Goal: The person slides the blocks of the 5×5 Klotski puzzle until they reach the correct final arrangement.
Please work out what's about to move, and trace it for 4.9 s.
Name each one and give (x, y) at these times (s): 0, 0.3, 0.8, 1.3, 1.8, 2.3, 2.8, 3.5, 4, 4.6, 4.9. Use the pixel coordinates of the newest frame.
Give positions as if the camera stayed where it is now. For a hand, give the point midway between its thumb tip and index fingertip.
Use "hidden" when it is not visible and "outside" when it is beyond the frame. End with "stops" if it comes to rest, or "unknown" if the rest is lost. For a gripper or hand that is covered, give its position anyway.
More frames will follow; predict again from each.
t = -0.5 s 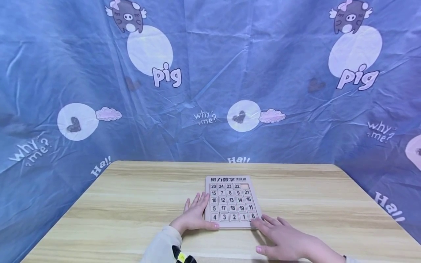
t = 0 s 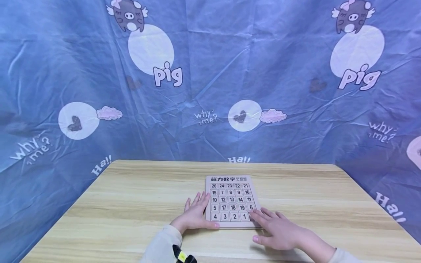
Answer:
number tile 1: (244, 216) (245, 216) (247, 216) (249, 216) (254, 217) stops
number tile 4: (215, 216) (215, 216) (218, 216) (221, 216) (223, 216) stops
number tile 5: (214, 207) (214, 207) (214, 207) (214, 207) (214, 207) (214, 207) (214, 207) (215, 216) stops
number tile 10: (214, 199) (214, 199) (214, 199) (214, 199) (214, 199) (214, 199) (214, 199) (215, 208) stops
right hand: (255, 227) (247, 227) (215, 232) (220, 234) unknown

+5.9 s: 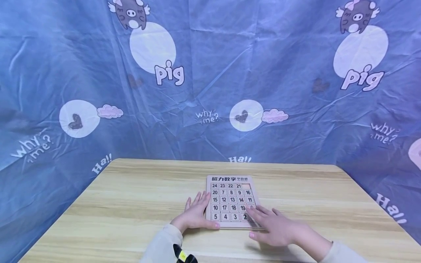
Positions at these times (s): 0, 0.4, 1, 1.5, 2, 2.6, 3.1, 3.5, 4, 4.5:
number tile 1: (254, 216) (253, 216) (251, 208) stops
right hand: (252, 223) (255, 231) (254, 222) (236, 225) (216, 233) (226, 234) (223, 219) (216, 197) (213, 197) unknown

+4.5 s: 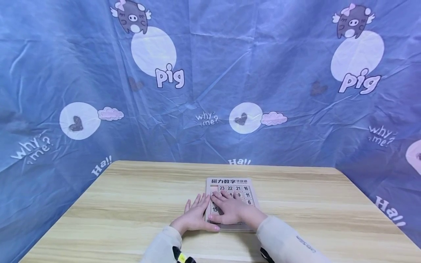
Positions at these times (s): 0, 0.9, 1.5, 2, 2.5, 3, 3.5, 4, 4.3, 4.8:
number tile 2: (253, 219) (253, 219) (253, 219) (253, 219) (253, 219) (253, 219) (255, 219) (251, 211) stops

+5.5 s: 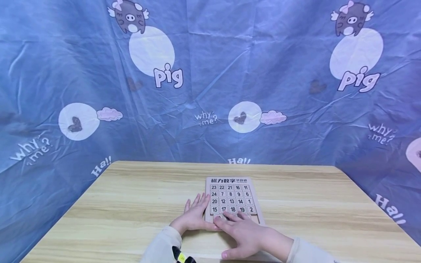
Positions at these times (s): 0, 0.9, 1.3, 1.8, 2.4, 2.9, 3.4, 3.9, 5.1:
right hand: (221, 240) (226, 228) (218, 204) unknown

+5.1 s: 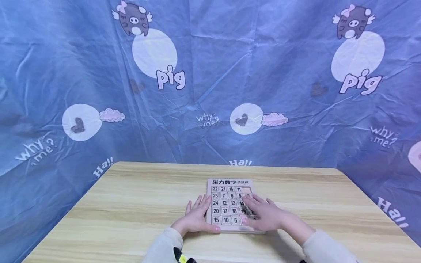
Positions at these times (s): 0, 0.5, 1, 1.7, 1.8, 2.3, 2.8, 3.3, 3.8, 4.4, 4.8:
number tile 3: (255, 221) (255, 221) (253, 212) stops
number tile 15: (216, 220) (216, 220) (216, 220) (216, 220) (218, 220) (222, 222) stops
number tile 22: (215, 189) (215, 189) (215, 189) (215, 189) (215, 189) (215, 189) (215, 189) (216, 188) (215, 191) (215, 196) (215, 199)
number tile 23: (215, 196) (215, 196) (215, 196) (215, 196) (215, 196) (215, 196) (215, 196) hidden hidden (215, 204) (215, 206)
number tile 24: (216, 203) (216, 203) (216, 203) (216, 203) (216, 203) (216, 203) (216, 203) (216, 203) (215, 205) (215, 212) (215, 214)
right hand: (247, 211) (261, 246) (256, 235) (220, 236) (217, 238) (225, 242) (221, 223) (212, 200) (213, 203) (216, 209) (239, 202)

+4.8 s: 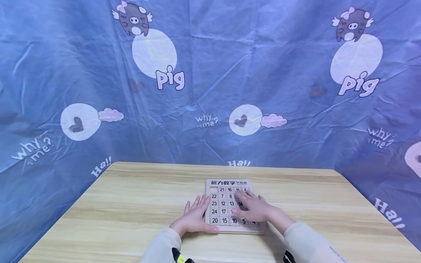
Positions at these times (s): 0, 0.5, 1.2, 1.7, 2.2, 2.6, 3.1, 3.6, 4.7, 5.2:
number tile 4: (254, 222) (254, 222) (254, 222) (254, 230) (253, 237) (251, 226) (251, 224) (252, 223) (252, 223) hidden
number tile 6: (245, 190) (245, 189) (238, 189) (238, 199) stops
number tile 11: (237, 190) (237, 190) (230, 189) (230, 198) stops
number tile 16: (230, 189) (230, 189) (222, 189) (221, 197) stops
number tile 21: (222, 189) (222, 189) (215, 189) (213, 197) stops
right hand: (238, 203) (243, 200) (237, 199) (250, 223) (256, 249) (254, 240) (245, 227) (213, 240) (225, 245) (216, 214)

